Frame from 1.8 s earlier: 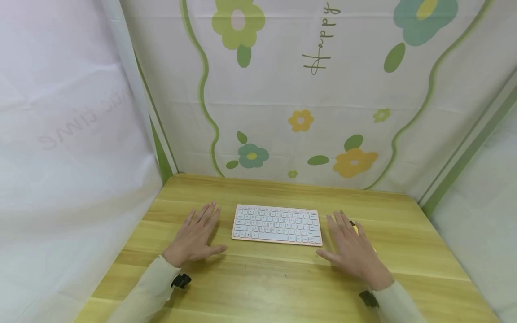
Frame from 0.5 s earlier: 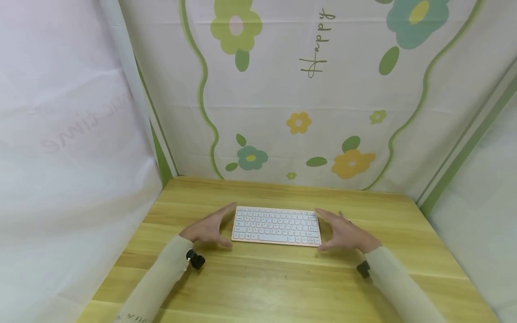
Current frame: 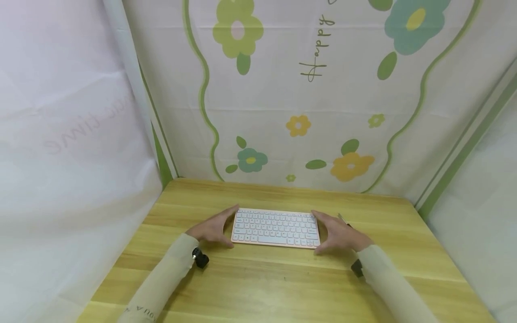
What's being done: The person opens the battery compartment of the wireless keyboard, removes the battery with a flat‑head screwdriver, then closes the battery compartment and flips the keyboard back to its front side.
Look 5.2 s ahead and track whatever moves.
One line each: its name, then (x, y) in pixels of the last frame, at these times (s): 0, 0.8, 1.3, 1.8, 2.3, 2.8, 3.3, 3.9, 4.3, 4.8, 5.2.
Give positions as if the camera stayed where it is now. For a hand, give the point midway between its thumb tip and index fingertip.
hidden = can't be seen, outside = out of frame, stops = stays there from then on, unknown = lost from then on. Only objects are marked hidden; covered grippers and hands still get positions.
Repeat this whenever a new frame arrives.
pink and white wireless keyboard: (276, 228) (275, 228) (276, 225) (279, 221) (285, 219) (290, 218) (291, 216) (290, 213) (288, 211) (291, 201) (290, 196)
left hand: (236, 228) (238, 227) (238, 221) (243, 211) (253, 200) (261, 192) (265, 186) (264, 183) (261, 188) (257, 217) (270, 228)
right hand: (315, 233) (313, 231) (314, 232) (305, 219) (280, 200) (267, 191) (265, 189) (262, 188) (267, 181) (291, 171) (295, 161)

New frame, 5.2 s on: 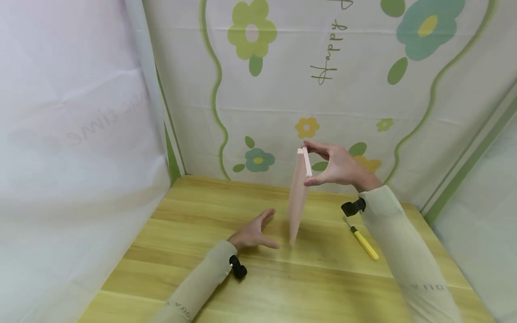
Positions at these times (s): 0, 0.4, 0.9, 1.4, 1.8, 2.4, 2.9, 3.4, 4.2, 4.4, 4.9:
pink and white wireless keyboard: (298, 196) (293, 194) (291, 194) (291, 198) (286, 207) (280, 221) (280, 231) stops
small pink battery cover: hidden hidden hidden hidden hidden (311, 204) (309, 216) (310, 220) stops
left hand: (276, 228) (284, 226) (284, 226) (266, 227) (249, 224) (239, 225) (241, 229) stops
right hand: (304, 161) (298, 158) (300, 156) (316, 167) (323, 190) (320, 221) (319, 235) (319, 239) (316, 229) (313, 224) (309, 223)

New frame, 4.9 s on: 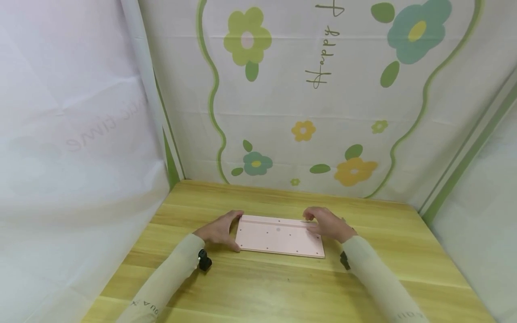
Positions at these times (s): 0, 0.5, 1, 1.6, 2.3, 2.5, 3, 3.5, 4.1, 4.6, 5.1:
right hand: (307, 225) (304, 224) (303, 224) (305, 225) (305, 225) (306, 223) (308, 216) (309, 215) (309, 213) (330, 213) (357, 233)

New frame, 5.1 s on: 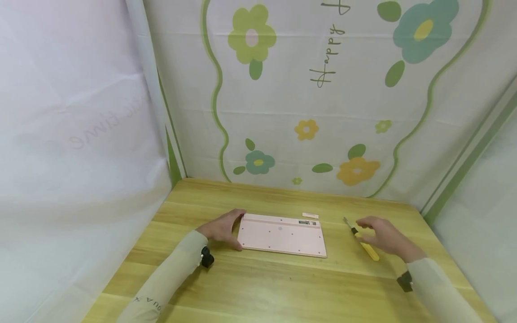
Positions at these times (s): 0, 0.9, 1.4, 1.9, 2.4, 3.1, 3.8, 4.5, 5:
yellow-handled flat-head screwdriver: (361, 240) (361, 238) (359, 236) (359, 236) (351, 230) (333, 218) (324, 215) (321, 214) (330, 217)
right hand: (360, 233) (366, 249) (365, 245) (365, 242) (357, 235) (340, 222) (332, 218) (327, 216) (337, 221)

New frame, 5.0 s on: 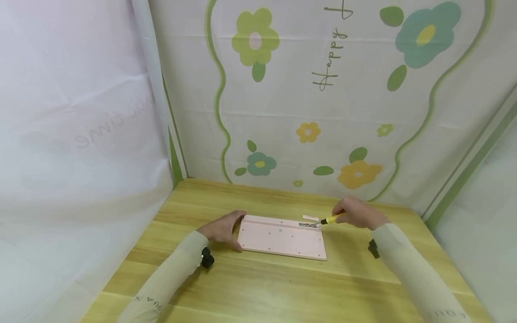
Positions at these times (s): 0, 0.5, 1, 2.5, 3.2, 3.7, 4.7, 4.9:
yellow-handled flat-head screwdriver: (330, 220) (334, 225) (335, 227) (363, 233) (355, 235) (355, 235) (362, 242) (362, 242)
right hand: (337, 224) (340, 229) (340, 231) (368, 240) (361, 242) (360, 243) (334, 227) (324, 226)

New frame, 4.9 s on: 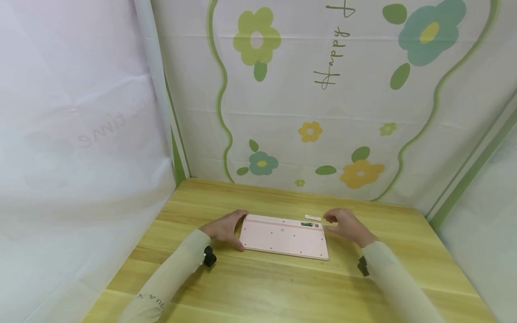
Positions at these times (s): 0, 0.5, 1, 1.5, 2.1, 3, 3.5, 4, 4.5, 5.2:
small green battery: (307, 224) (307, 224) (307, 224) (307, 224) (317, 222) (332, 224) stops
right hand: (326, 226) (312, 226) (311, 227) (311, 227) (322, 227) (337, 228) (336, 232) (336, 231) (329, 220) (312, 218)

